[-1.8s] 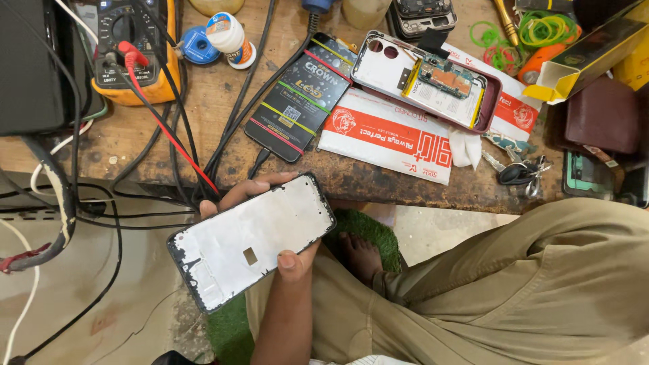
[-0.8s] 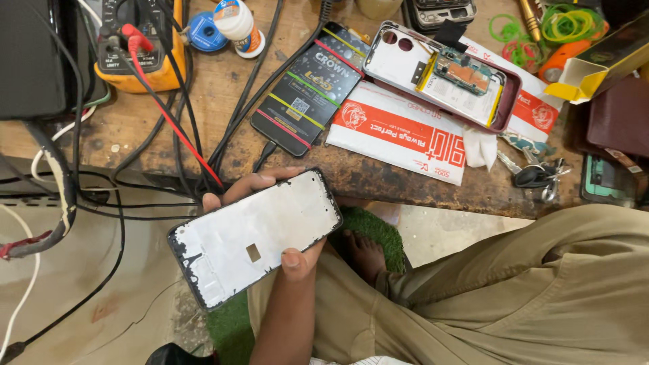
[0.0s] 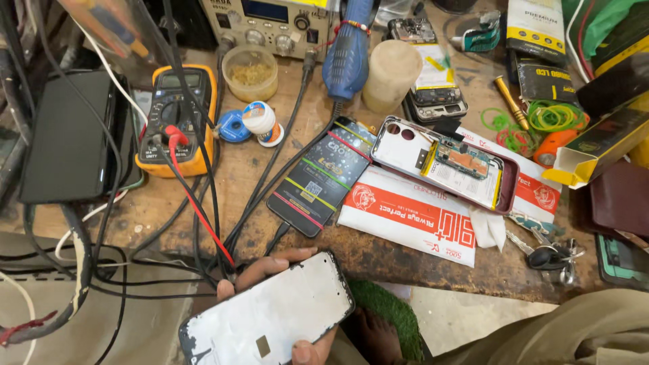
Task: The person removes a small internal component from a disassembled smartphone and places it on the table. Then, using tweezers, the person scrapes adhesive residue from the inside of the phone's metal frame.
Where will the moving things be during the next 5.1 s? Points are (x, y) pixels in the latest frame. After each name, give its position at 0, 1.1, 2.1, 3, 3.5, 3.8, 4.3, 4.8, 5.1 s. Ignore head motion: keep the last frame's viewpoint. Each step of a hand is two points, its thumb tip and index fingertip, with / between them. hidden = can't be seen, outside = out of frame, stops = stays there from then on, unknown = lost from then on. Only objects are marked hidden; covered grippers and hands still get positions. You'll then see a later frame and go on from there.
silver phone frame with black edges: (268, 318) (254, 299) (255, 300) (246, 284) (258, 276) (262, 275) (269, 267) (263, 269) (261, 272)
left hand: (261, 328)/(243, 263) (288, 321)/(207, 267) (206, 273)/(267, 258) (276, 281)/(191, 245) (298, 282)/(210, 248) (301, 280)/(203, 255) (319, 267)/(217, 236) (307, 269)/(208, 239) (305, 275)/(205, 239)

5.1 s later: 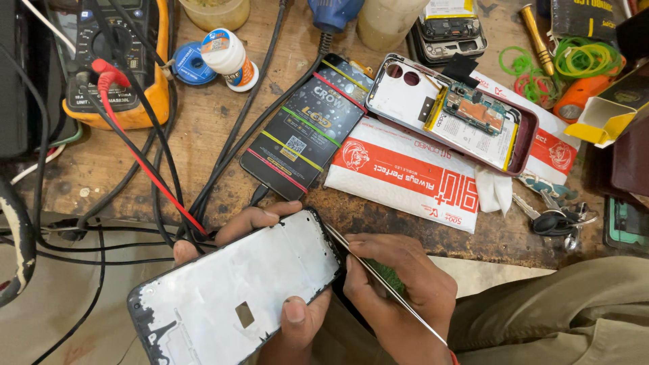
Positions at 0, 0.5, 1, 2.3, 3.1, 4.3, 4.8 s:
silver phone frame with black edges: (237, 291) (240, 287) (244, 289) (265, 293) (258, 290) stops
left hand: (294, 299)/(167, 243) (303, 299)/(173, 243) (305, 299)/(168, 241) (324, 307)/(224, 235) (319, 308)/(201, 245) (317, 306)/(206, 245) (316, 309)/(199, 244)

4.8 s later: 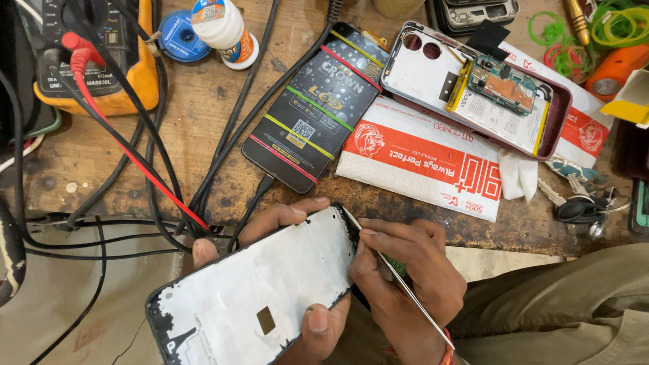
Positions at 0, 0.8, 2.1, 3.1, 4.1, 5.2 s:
silver phone frame with black edges: (255, 291) (253, 291) (258, 296) (250, 296) (236, 258) (244, 193)
metal tweezers: (399, 278) (401, 273) (406, 274) (405, 274) (408, 285) (362, 276)
left hand: (320, 314)/(189, 240) (311, 311)/(182, 246) (315, 316)/(193, 246) (309, 316)/(186, 246) (281, 288)/(218, 188) (277, 227)/(288, 178)
right hand: (363, 242)/(372, 234) (363, 246)/(371, 233) (368, 239)/(377, 230) (367, 246)/(373, 238) (363, 250)/(374, 242) (320, 239)/(332, 231)

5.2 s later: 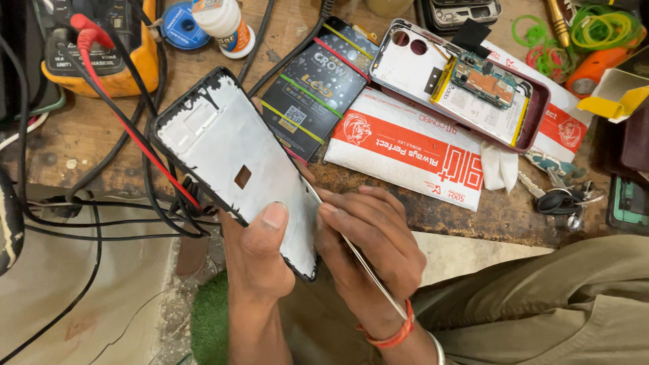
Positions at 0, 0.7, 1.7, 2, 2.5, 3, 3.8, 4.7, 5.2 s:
silver phone frame with black edges: (246, 170) (228, 185) (239, 204) (252, 198) (237, 211) stops
metal tweezers: (357, 253) (354, 243) (388, 290) (389, 285) (386, 285) (399, 289) (390, 288) (398, 271) (402, 264)
left hand: (277, 201)/(288, 160) (259, 220)/(238, 136) (274, 241)/(266, 164) (290, 239)/(267, 158) (282, 256)/(267, 170) (286, 253)/(281, 175) (285, 242)/(239, 163) (285, 241)/(261, 165) (285, 246)/(252, 157)
right hand: (318, 219)/(330, 209) (317, 213)/(324, 201) (358, 257)/(366, 246) (356, 248)/(366, 244) (353, 245)/(364, 239) (354, 245)/(365, 241) (350, 253)/(361, 238) (354, 237)/(366, 229) (355, 235)/(364, 226)

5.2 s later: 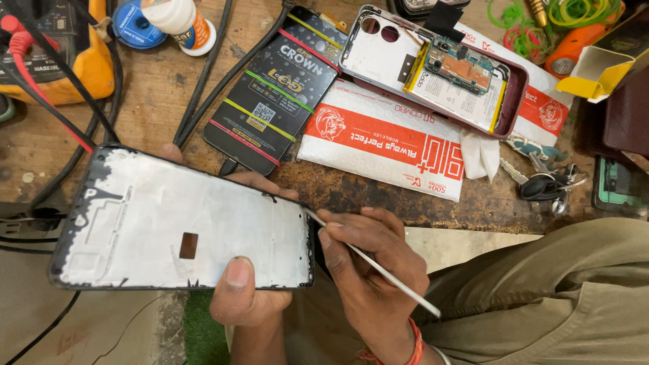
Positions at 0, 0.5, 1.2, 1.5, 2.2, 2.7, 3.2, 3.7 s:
silver phone frame with black edges: (189, 225) (184, 225) (181, 226) (182, 228) (182, 230) (184, 233) (177, 228) (235, 233)
metal tweezers: (373, 264) (410, 265) (466, 260) (456, 256) (468, 265) (427, 258) (425, 288) (378, 297)
left hand: (239, 258)/(209, 162) (232, 257)/(184, 155) (224, 260)/(201, 161) (228, 260)/(207, 165) (224, 263)/(205, 166) (228, 268)/(187, 163) (218, 263)/(207, 165) (180, 234)/(254, 158)
right hand: (325, 236)/(332, 227) (365, 241)/(381, 227) (413, 244)/(421, 237) (404, 242)/(416, 232) (365, 246)/(412, 241) (429, 251)/(415, 248) (462, 267)/(408, 261) (367, 298)/(389, 287)

